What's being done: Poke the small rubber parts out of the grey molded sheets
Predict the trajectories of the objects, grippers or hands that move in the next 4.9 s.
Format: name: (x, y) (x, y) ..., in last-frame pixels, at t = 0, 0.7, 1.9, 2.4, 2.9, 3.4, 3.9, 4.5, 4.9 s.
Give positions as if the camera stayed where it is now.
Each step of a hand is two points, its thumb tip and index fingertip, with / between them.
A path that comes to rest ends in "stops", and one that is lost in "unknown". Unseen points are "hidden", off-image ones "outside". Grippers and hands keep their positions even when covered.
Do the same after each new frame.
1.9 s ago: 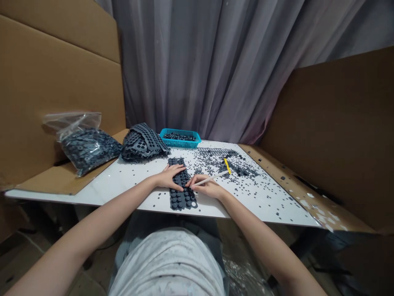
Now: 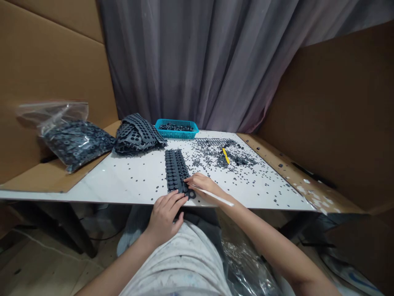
long white poking tool: (212, 195) (213, 183) (218, 194) (220, 191) (220, 198) (221, 207) (220, 193) (219, 193) (221, 199)
right hand: (190, 187)/(188, 190) (193, 190)/(193, 191) (195, 183)/(192, 186) (197, 196)/(196, 196) (197, 201)/(195, 201) (195, 198)/(192, 202) (197, 195)/(195, 195) (196, 198)/(194, 198) (195, 197)/(193, 199)

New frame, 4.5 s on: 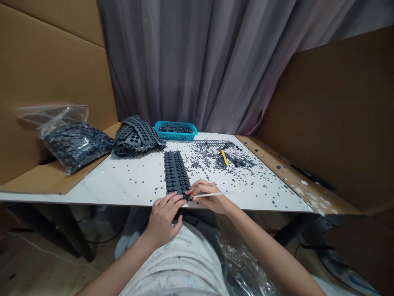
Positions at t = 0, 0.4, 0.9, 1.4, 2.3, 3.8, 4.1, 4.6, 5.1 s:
long white poking tool: (217, 194) (219, 200) (221, 206) (218, 191) (221, 206) (218, 203) (219, 208) (224, 200) (231, 181)
right hand: (194, 199)/(193, 200) (194, 198)/(191, 200) (195, 195)/(191, 198) (195, 198)/(193, 198) (194, 195)/(191, 196) (193, 201)/(190, 203) (194, 199)/(189, 202) (200, 187)/(195, 190) (209, 174)/(209, 177)

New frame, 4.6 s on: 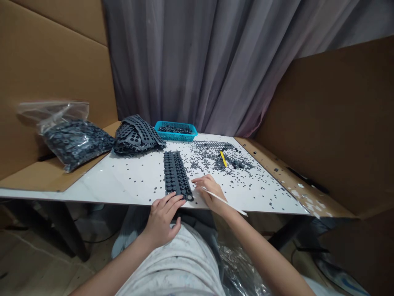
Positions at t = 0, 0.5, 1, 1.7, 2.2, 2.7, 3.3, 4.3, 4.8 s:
long white poking tool: (223, 201) (230, 182) (214, 196) (214, 202) (214, 194) (213, 206) (222, 187) (213, 188) (214, 190)
left hand: (177, 215)/(185, 203) (176, 215)/(185, 202) (176, 215)/(185, 201) (177, 215)/(185, 201) (177, 215)/(186, 201) (177, 215)/(185, 201) (175, 215)/(184, 201) (182, 191)/(182, 193) (182, 191)/(182, 193)
right hand: (199, 188)/(194, 190) (209, 174)/(208, 178) (191, 196)/(190, 197) (195, 186)/(191, 189) (191, 195)/(191, 196) (190, 194)/(188, 197) (203, 176)/(201, 177) (191, 190)/(191, 191) (190, 192)/(191, 193)

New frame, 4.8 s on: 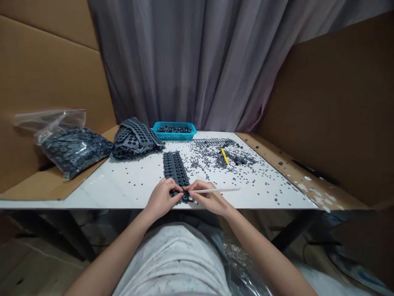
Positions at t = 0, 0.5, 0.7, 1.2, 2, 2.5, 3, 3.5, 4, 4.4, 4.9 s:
long white poking tool: (214, 190) (216, 188) (215, 188) (215, 187) (215, 190) (214, 191) (214, 193) (217, 188) (223, 187) (214, 193) (225, 189)
right hand: (190, 193)/(191, 194) (192, 191)/(192, 193) (191, 191)/(191, 194) (191, 190)/(191, 192) (190, 191)/(189, 193) (190, 192)/(188, 193) (190, 191)/(188, 193) (194, 184)/(192, 186) (200, 180)/(199, 182) (190, 194)/(189, 195) (201, 180)/(199, 181)

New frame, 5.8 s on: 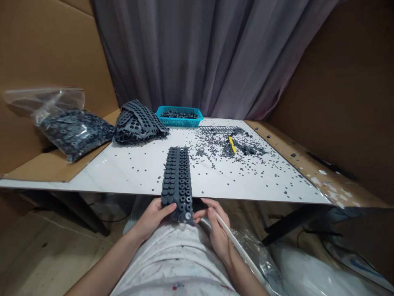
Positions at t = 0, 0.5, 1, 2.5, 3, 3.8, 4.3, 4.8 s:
grey molded rubber strip with round parts: (178, 183) (178, 184) (178, 173) (175, 171) (176, 164) (184, 97) (174, 117) (174, 150)
long white poking tool: (237, 245) (242, 216) (224, 187) (223, 207) (229, 172) (217, 83) (208, 105) (206, 127)
left hand: (177, 203)/(181, 204) (179, 207)/(181, 201) (182, 177)/(183, 174) (182, 175)/(181, 174) (183, 162)/(185, 161) (190, 85)/(187, 97) (175, 111)/(175, 117) (178, 152)/(179, 155)
right hand: (209, 208)/(201, 203) (213, 197)/(206, 184) (195, 179)/(193, 176) (194, 187)/(190, 182) (202, 158)/(198, 159) (205, 88)/(203, 75) (187, 106)/(185, 103) (193, 125)/(192, 130)

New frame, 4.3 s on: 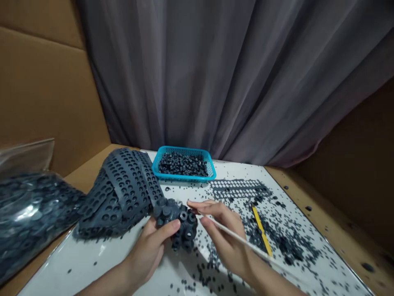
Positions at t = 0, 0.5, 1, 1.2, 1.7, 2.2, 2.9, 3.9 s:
grey molded rubber strip with round parts: (175, 220) (171, 277) (182, 253) (181, 254) (179, 253) (177, 256) stops
long white poking tool: (249, 245) (237, 263) (249, 268) (243, 270) outside outside outside outside
left hand: (178, 218)/(178, 205) outside/(179, 286) (187, 288)/(188, 249) (184, 268)/(187, 249) (187, 268)/(185, 258) (186, 264)/(184, 261) (185, 266)/(185, 264) (185, 267)/(185, 253)
right hand: (202, 217)/(198, 214) (211, 249)/(207, 251) (217, 252)/(213, 253) (211, 255)/(208, 257) (205, 280)/(201, 275) (202, 278)/(199, 275) (201, 287)/(196, 278) (210, 268)/(208, 267)

